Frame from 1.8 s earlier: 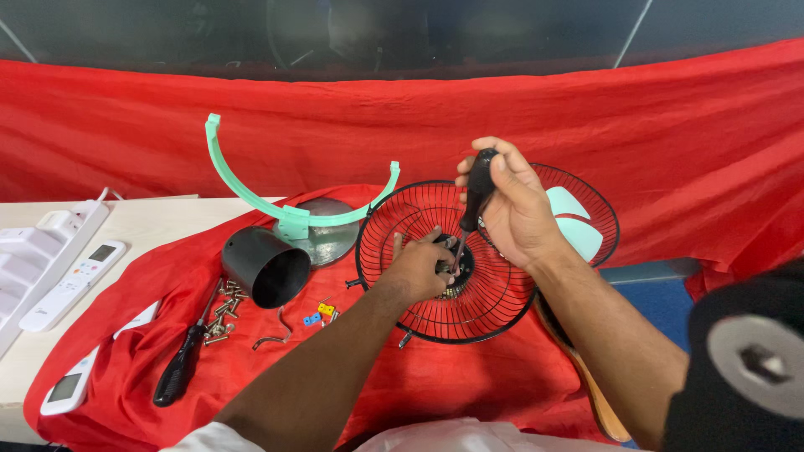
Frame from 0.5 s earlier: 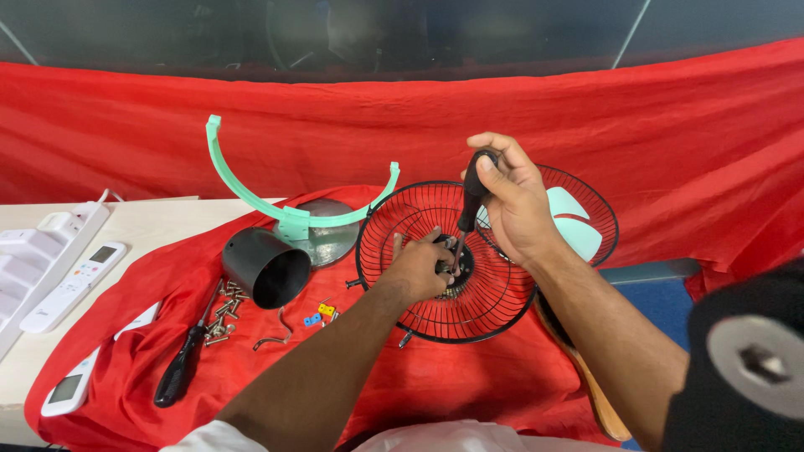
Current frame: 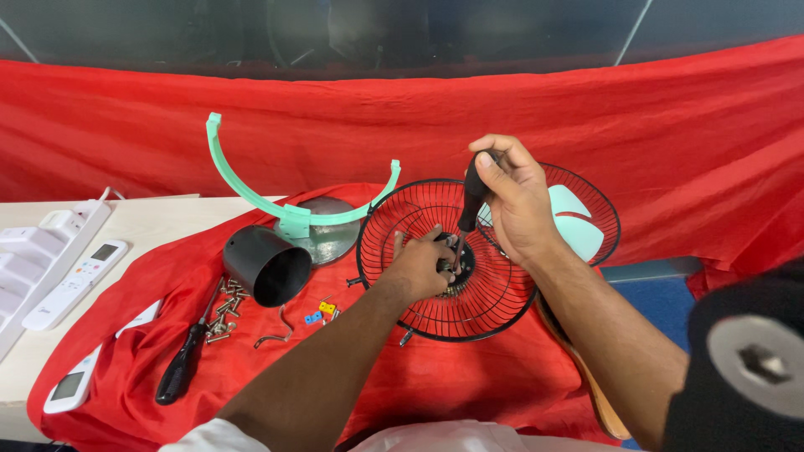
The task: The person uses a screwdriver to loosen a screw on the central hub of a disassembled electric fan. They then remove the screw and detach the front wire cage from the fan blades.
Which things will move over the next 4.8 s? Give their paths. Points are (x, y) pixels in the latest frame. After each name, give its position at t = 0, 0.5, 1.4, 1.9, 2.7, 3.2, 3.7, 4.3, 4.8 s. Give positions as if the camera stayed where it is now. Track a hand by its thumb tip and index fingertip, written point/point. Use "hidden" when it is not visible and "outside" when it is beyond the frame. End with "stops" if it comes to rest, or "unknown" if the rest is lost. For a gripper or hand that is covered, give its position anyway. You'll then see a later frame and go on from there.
right hand: (480, 156)/(475, 143) (492, 157)/(481, 148) (507, 147)/(476, 144) (508, 145)/(482, 139) (502, 146)/(482, 140) (506, 144)/(473, 142) (494, 154)/(470, 145) (495, 162)/(479, 149) (499, 156)/(487, 150)

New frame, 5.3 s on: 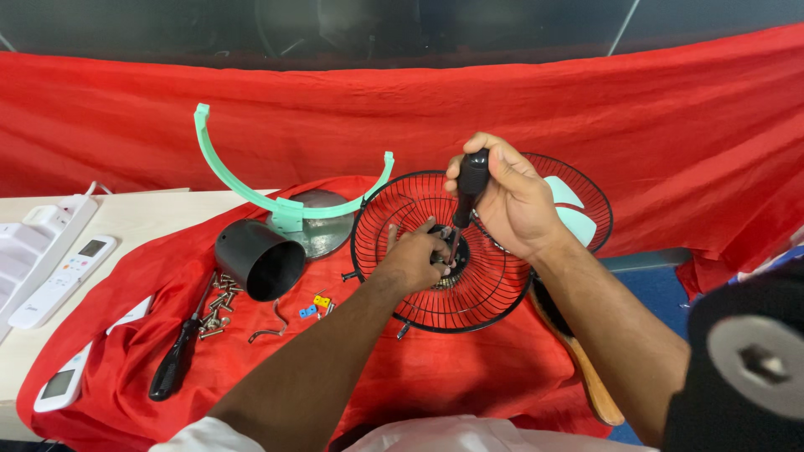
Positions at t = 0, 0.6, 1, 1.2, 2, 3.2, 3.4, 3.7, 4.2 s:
right hand: (499, 146)/(471, 148) (509, 148)/(484, 143) (488, 151)/(477, 149) (497, 150)/(469, 155) (501, 149)/(475, 154) (499, 166)/(476, 167) (486, 161)/(481, 152) (499, 156)/(473, 154) (494, 156)/(470, 152)

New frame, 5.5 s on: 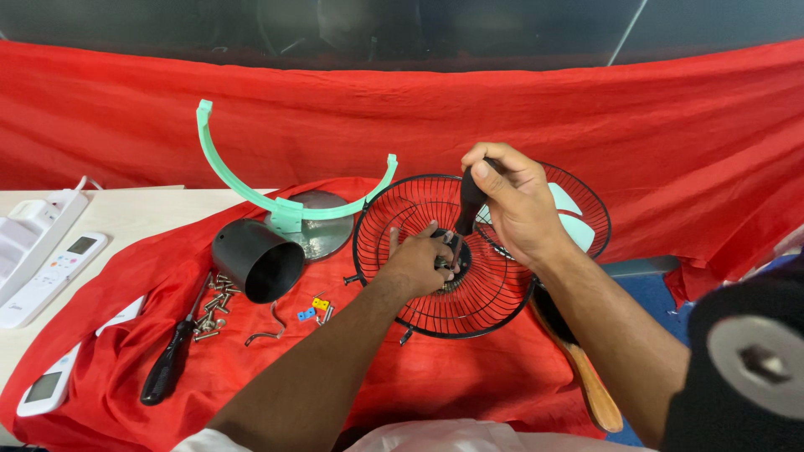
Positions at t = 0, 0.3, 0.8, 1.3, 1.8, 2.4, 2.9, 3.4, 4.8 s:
black-handled screwdriver: (470, 211) (464, 212) (476, 209) (480, 208) (483, 205) (481, 211) (483, 210) (485, 212) (490, 212)
right hand: (477, 166)/(468, 159) (491, 167)/(465, 176) (510, 161)/(485, 159) (498, 160)/(487, 151) (503, 150)/(496, 153) (500, 168)/(492, 162) (502, 170)/(495, 159) (523, 172)/(501, 162) (541, 161)/(512, 169)

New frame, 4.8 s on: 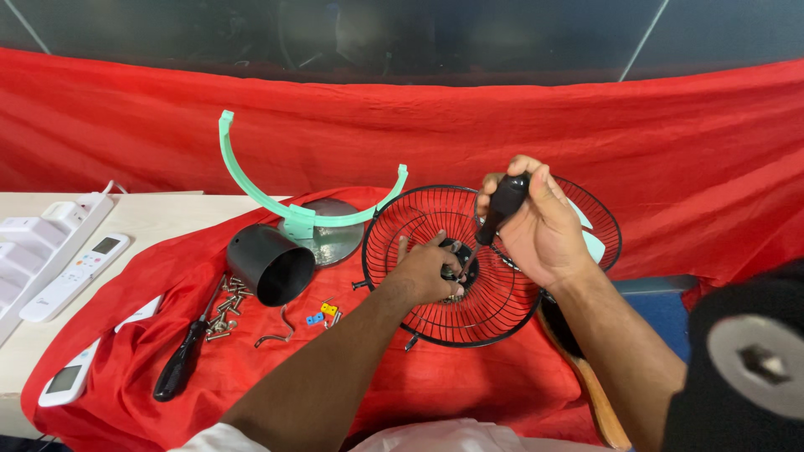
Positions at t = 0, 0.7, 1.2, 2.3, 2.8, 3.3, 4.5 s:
right hand: (545, 170)/(516, 177) (533, 169)/(514, 165) (531, 171)/(506, 157) (524, 176)/(515, 167) (550, 167)/(516, 168) (547, 169)/(520, 168) (520, 177)/(506, 172)

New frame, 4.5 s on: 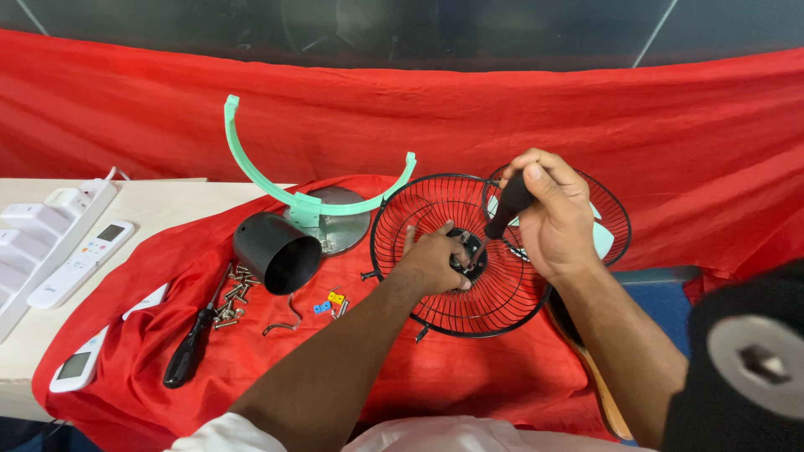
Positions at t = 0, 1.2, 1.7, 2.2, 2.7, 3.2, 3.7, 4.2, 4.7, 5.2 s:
black-handled screwdriver: (505, 213) (508, 211) (520, 206) (503, 210) (504, 204) (512, 208) (514, 206) stops
right hand: (535, 166)/(520, 162) (518, 173)/(514, 168) (564, 153)/(544, 154) (523, 173)/(513, 163) (522, 167)/(510, 149) (526, 163)/(525, 154) (563, 151)/(531, 153) (560, 164)/(545, 150) (556, 159)/(548, 157) (576, 163)/(544, 154)

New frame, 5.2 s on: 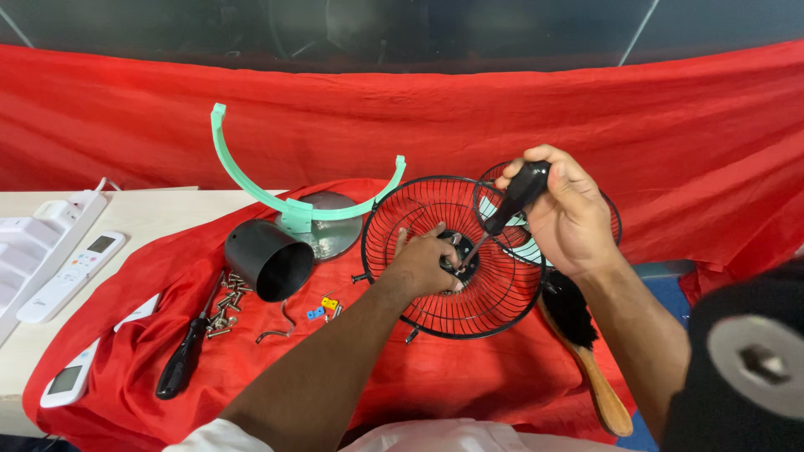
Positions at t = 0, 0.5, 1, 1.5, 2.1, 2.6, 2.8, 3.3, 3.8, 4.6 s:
black-handled screwdriver: (507, 210) (492, 205) (485, 208) (484, 208) (479, 211) (490, 206) (493, 203) (489, 204) (475, 209) (489, 213)
right hand: (563, 162)/(531, 154) (504, 168)/(501, 148) (487, 173)/(488, 155) (507, 168)/(486, 153) (506, 172)/(484, 162) (499, 161)/(496, 152) (518, 155)/(507, 144) (522, 150)/(494, 153) (479, 175)/(472, 159) (516, 165)/(505, 162)

